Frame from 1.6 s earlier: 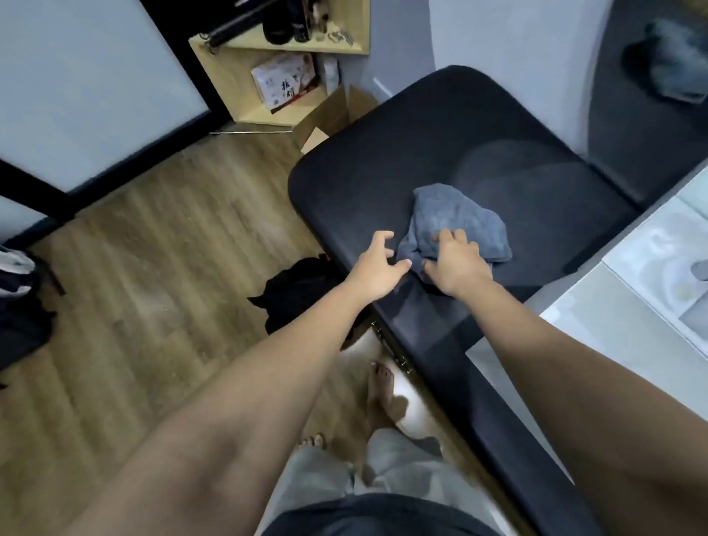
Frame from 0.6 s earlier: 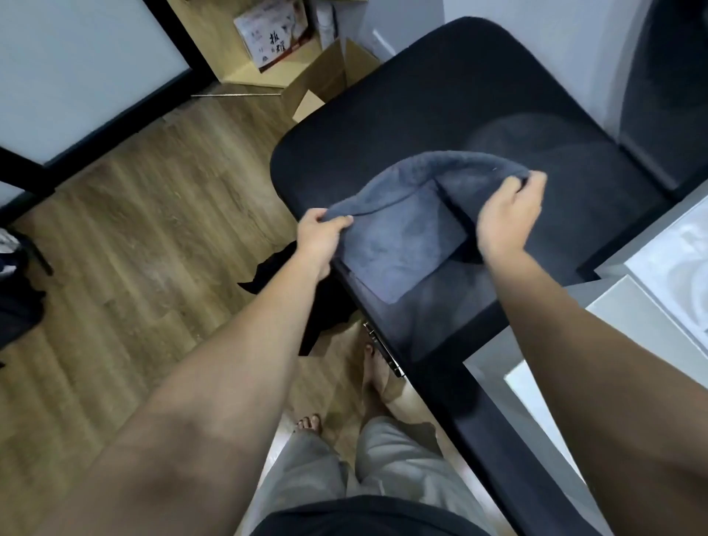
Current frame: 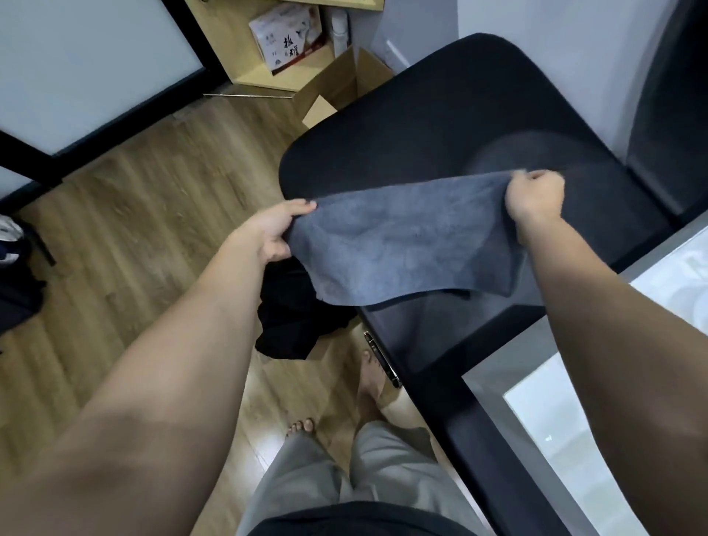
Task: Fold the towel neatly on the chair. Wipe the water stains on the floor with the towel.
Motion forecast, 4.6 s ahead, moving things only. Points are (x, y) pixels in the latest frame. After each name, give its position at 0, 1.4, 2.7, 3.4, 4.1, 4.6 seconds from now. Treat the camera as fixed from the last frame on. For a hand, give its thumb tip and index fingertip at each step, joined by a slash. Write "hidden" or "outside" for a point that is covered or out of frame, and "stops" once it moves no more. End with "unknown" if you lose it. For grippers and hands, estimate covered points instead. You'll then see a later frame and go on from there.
blue-gray towel: (407, 239) (351, 245) (389, 116) (379, 222) (289, 175) outside
left hand: (318, 209)/(323, 206) (332, 217)/(334, 206) (330, 128)/(330, 97) (341, 237)/(316, 238) (229, 170)/(241, 165) outside
right hand: (519, 172)/(508, 182) (387, 209)/(380, 200) (467, 120)/(477, 116) (421, 242)/(435, 248) (297, 192)/(280, 191) outside

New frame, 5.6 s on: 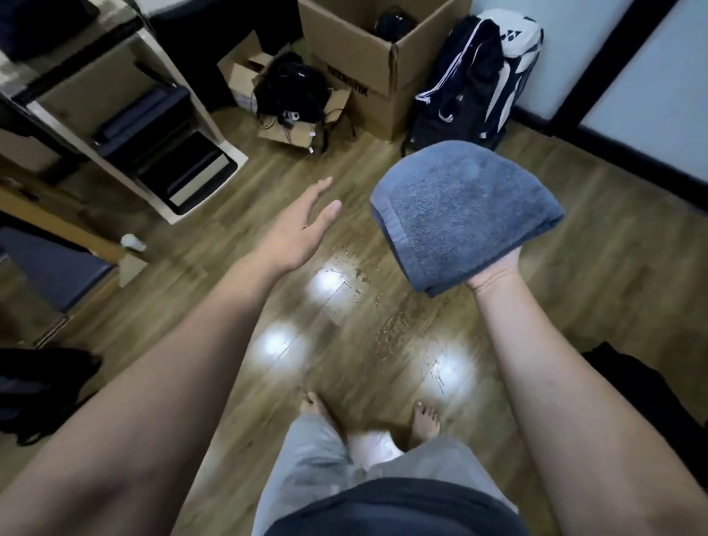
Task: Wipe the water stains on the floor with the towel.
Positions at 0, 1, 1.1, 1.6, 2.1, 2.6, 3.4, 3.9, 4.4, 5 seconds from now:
blue-gray towel: (462, 212) (456, 371) (464, 389) (433, 400) (420, 362) (386, 370) (417, 362) (392, 368) (434, 360) (396, 359)
left hand: (339, 204)/(330, 182) (361, 284)/(366, 282) (369, 294)/(372, 291) (387, 328)/(386, 331) (382, 330)/(379, 316) (378, 324)/(364, 307) stops
right hand: (512, 198)/(469, 190) (397, 373)/(449, 365) (403, 388)/(470, 375) (433, 384)/(441, 392) (421, 358)/(428, 358) (364, 358)/(391, 354) (407, 352)/(420, 345) (373, 359)/(392, 351) (419, 350)/(437, 341) (375, 354)/(389, 341)

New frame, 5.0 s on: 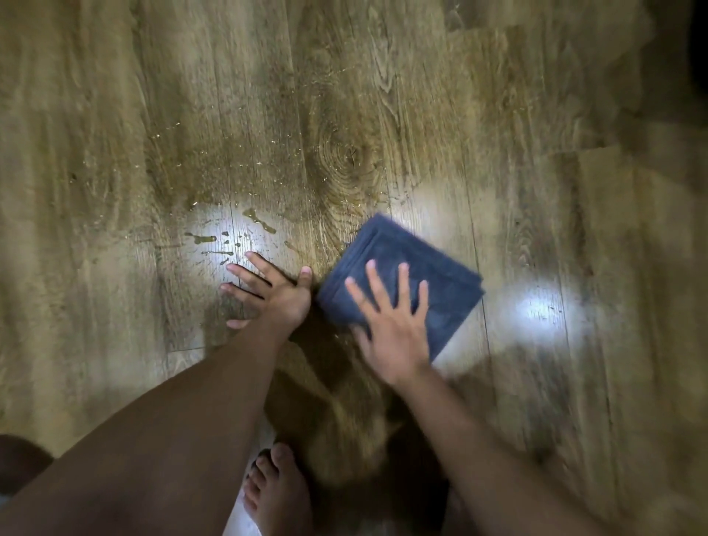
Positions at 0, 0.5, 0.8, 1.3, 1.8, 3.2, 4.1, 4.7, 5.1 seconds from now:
blue-gray towel: (400, 293) (398, 276) (480, 186) (370, 322) (572, 285) (502, 350) (591, 209) (617, 249) (581, 145)
left hand: (305, 256)/(246, 250) (294, 261)/(251, 256) (294, 253)/(252, 252) (296, 253)/(272, 262) (308, 259)/(259, 252) (426, 315)/(472, 235) (468, 323)/(492, 224) (469, 267)/(475, 168) (467, 265)/(471, 167)
right hand: (352, 323)/(354, 275) (361, 298)/(362, 250) (439, 177)/(459, 147) (332, 360)/(330, 316) (537, 278)/(565, 248) (444, 368)/(470, 330) (562, 184)/(606, 166) (581, 232)/(614, 208) (541, 134)/(574, 102)

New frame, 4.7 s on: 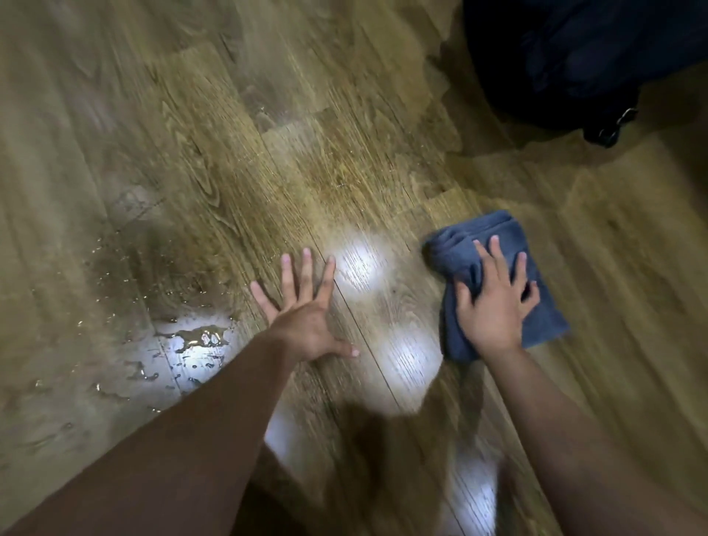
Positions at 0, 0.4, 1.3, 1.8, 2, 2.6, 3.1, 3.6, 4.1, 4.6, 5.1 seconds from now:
blue-gray towel: (494, 285) (423, 199) (461, 221) (377, 205) (442, 237) (388, 124) (477, 181) (362, 102) (451, 147) (409, 206) (475, 194)
left hand: (360, 358)/(329, 255) (358, 356)/(325, 254) (360, 356)/(323, 253) (370, 327)/(315, 252) (369, 281)/(309, 210) (368, 281)/(304, 201) (367, 281)/(304, 202) (368, 283)/(305, 202) (369, 282)/(304, 198) (372, 286)/(307, 198) (373, 287)/(313, 198)
right hand: (457, 279)/(476, 246) (384, 199)/(400, 162) (424, 214)/(448, 183) (345, 226)/(341, 181) (416, 259)/(419, 217) (351, 135)/(358, 96) (445, 190)/(457, 157) (334, 121)/(329, 81) (422, 159)/(428, 121) (387, 238)/(379, 193) (441, 203)/(451, 164)

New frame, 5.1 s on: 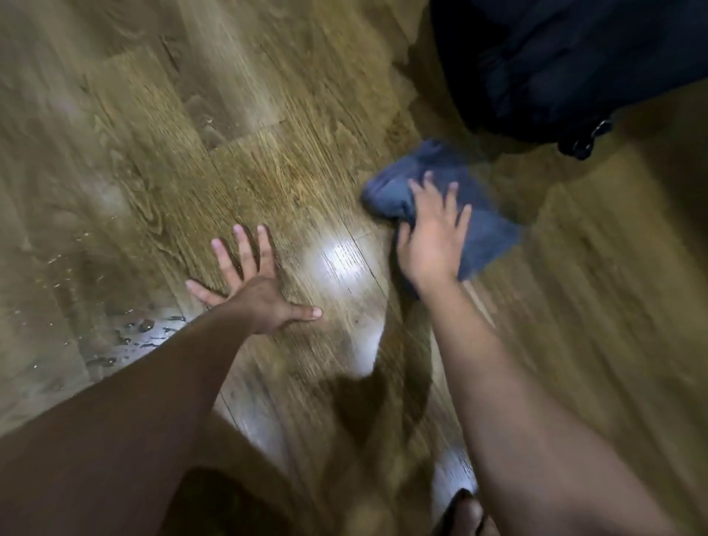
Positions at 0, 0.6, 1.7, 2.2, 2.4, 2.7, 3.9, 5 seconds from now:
blue-gray towel: (440, 214) (548, 304) (363, 386) (278, 418) (358, 328) (219, 463) outside outside
left hand: (331, 320)/(263, 223) (327, 322)/(270, 232) (232, 468)/(248, 443) (29, 489)/outside (18, 477)/outside outside outside outside
right hand: (405, 224)/(415, 181) (518, 298)/(540, 266) (317, 410)/(329, 355) (261, 462)/(238, 420) (324, 337)/(332, 296) (174, 531)/(148, 472) outside outside

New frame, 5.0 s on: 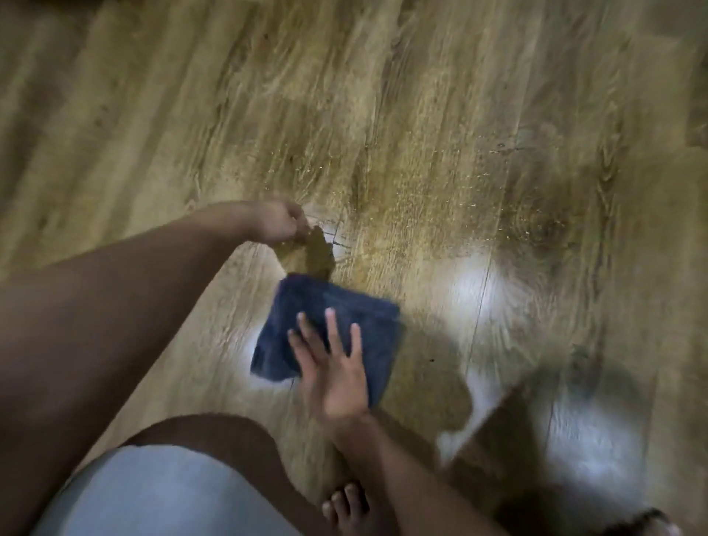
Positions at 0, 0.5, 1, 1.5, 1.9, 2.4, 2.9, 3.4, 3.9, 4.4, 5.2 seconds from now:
blue-gray towel: (327, 337) (479, 246) (321, 378) (366, 181) (314, 358) (355, 172) (266, 317) (250, 239) (268, 314) (252, 285) (217, 318)
left hand: (310, 231)/(305, 235) (234, 301)/(222, 298) (215, 276)/(204, 283) (217, 278)/(205, 277) (216, 282)/(207, 278) (163, 269)/(152, 267) (162, 267)/(154, 270) (166, 268)/(156, 269) (168, 266)/(159, 266) (102, 258)/(100, 256) (103, 259)/(103, 256)
right hand: (304, 370)/(297, 332) (451, 266)/(457, 224) (312, 420)/(301, 391) (348, 202)/(344, 165) (300, 402)/(295, 377) (334, 192)/(332, 157) (269, 338)/(250, 331) (249, 275)/(222, 251) (265, 339)/(255, 323) (260, 315)/(220, 299) (214, 339)/(203, 340)

